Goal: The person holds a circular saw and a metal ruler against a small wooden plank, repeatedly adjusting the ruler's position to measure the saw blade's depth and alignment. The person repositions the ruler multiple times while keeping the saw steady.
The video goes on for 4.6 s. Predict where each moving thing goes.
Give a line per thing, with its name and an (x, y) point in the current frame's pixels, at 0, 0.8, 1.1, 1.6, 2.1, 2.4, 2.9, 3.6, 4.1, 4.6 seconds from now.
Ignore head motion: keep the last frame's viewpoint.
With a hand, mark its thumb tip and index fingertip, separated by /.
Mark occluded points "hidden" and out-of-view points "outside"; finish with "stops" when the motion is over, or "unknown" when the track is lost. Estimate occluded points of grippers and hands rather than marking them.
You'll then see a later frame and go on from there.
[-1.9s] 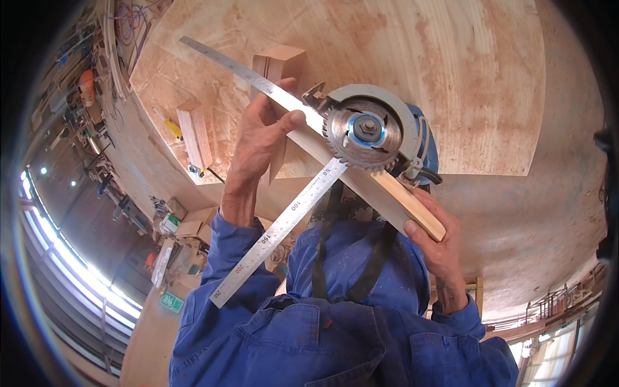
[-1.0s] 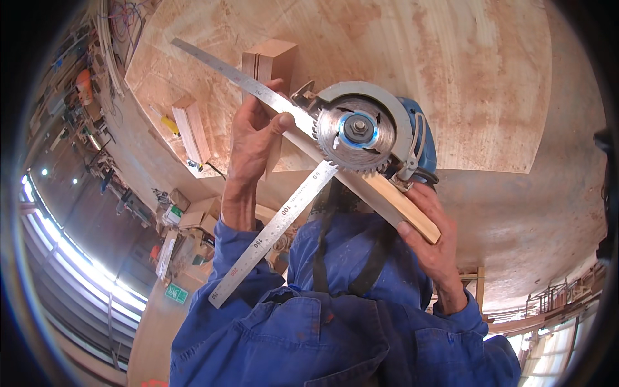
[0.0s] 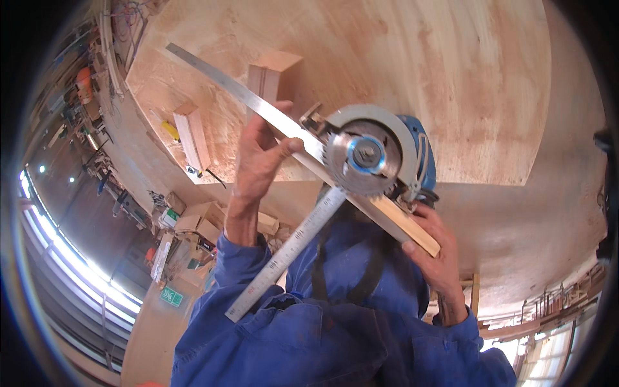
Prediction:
blue and silver circular saw: (375, 153) (373, 158) (376, 157) (376, 155) (375, 156) (376, 157) (377, 160) (380, 162) (384, 169) (386, 170)
L-shaped metal ruler: (313, 146) (313, 153) (314, 154) (314, 153) (312, 152) (314, 154) (313, 159) (317, 158) (320, 163) (317, 164)
left hand: (305, 141)/(289, 105) (305, 149)/(290, 112) (305, 147)/(290, 111) (304, 147)/(290, 112) (304, 147)/(290, 111) (304, 148)/(290, 113) (301, 150)/(287, 117) (313, 157)/(287, 117) (316, 167)/(292, 125) (320, 168)/(293, 122)
right hand: (406, 245)/(408, 217) (398, 239)/(404, 220) (398, 239)/(403, 220) (398, 241)/(403, 220) (397, 239)/(402, 219) (398, 240)/(402, 220) (400, 239)/(405, 222) (403, 239)/(409, 221) (342, 240)/(327, 241) (351, 231)/(338, 248)

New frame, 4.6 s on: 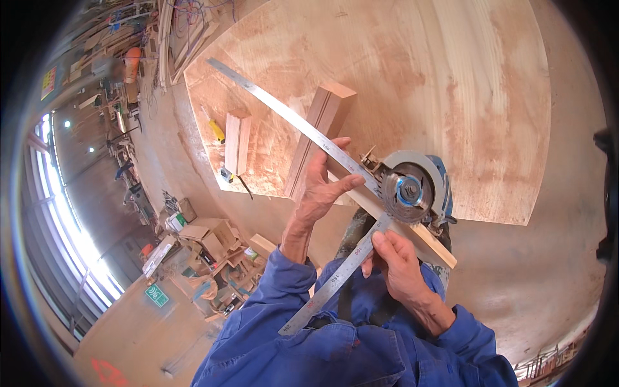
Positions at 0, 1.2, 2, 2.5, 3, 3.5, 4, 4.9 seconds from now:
right hand: (380, 234)/(365, 250) (373, 225)/(356, 240) (375, 230)/(356, 242) (420, 256)/(404, 256) (426, 257)/(465, 206) (427, 259)/(444, 223) (426, 254)/(437, 225) (422, 250)/(434, 236)

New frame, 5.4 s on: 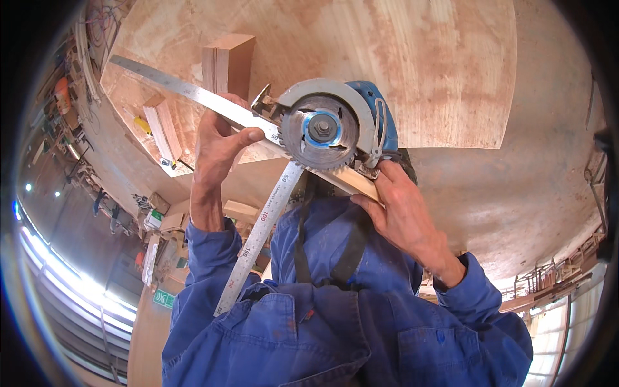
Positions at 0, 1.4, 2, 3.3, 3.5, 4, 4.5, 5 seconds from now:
blue and silver circular saw: (332, 126) (332, 123) (329, 127) (334, 105) stops
L-shaped metal ruler: (267, 131) (269, 124) (265, 128) (265, 97) (265, 99) (264, 96) (264, 98) (265, 101)
small wooden plank: (336, 177) (332, 175) (335, 178) (328, 164) stops
left hand: (265, 132)/(246, 105) (264, 127)/(247, 98) (262, 129)/(245, 100) (261, 97)/(246, 77) (258, 97)/(246, 78) (255, 94)/(246, 74) (259, 97)/(246, 75) (259, 101)/(246, 77)
right hand: (364, 200)/(371, 181) (358, 202)/(366, 188) (389, 172)/(378, 166) (399, 186)/(401, 165) (384, 210)/(385, 178) (372, 204)/(376, 179) (371, 211)/(373, 185) (370, 213)/(373, 186)

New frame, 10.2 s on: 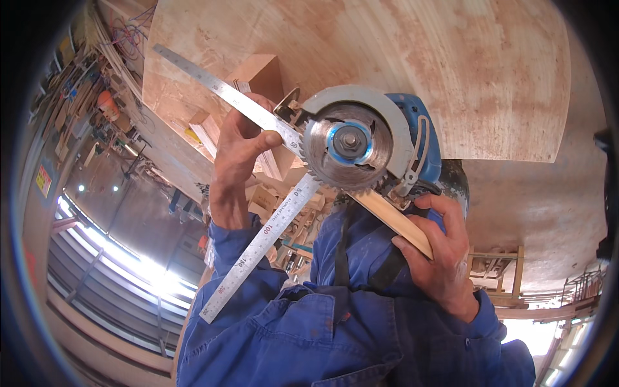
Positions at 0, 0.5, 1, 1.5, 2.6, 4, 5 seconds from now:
right hand: (405, 241)/(416, 220) (403, 244)/(416, 226) (402, 249)/(414, 229) (405, 246)/(416, 223) (406, 241)/(449, 184) (404, 241)/(450, 179) (407, 242)/(422, 219)

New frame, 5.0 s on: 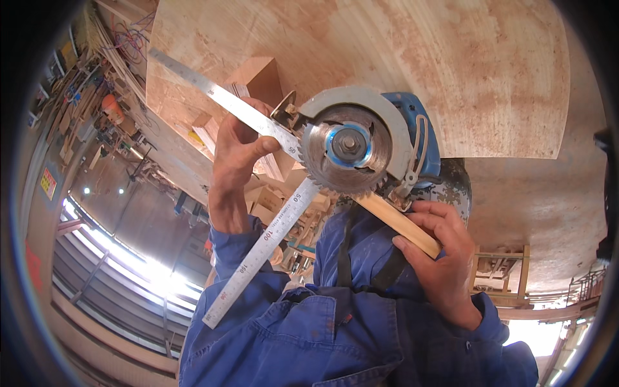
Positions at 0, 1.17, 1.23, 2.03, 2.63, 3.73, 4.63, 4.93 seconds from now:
right hand: (405, 241)/(419, 218) (408, 239)/(418, 220) (407, 241)/(417, 221) (403, 239)/(410, 218) (400, 235)/(434, 192) (397, 247)/(408, 206) (390, 240)/(398, 217) (393, 237)/(402, 212)

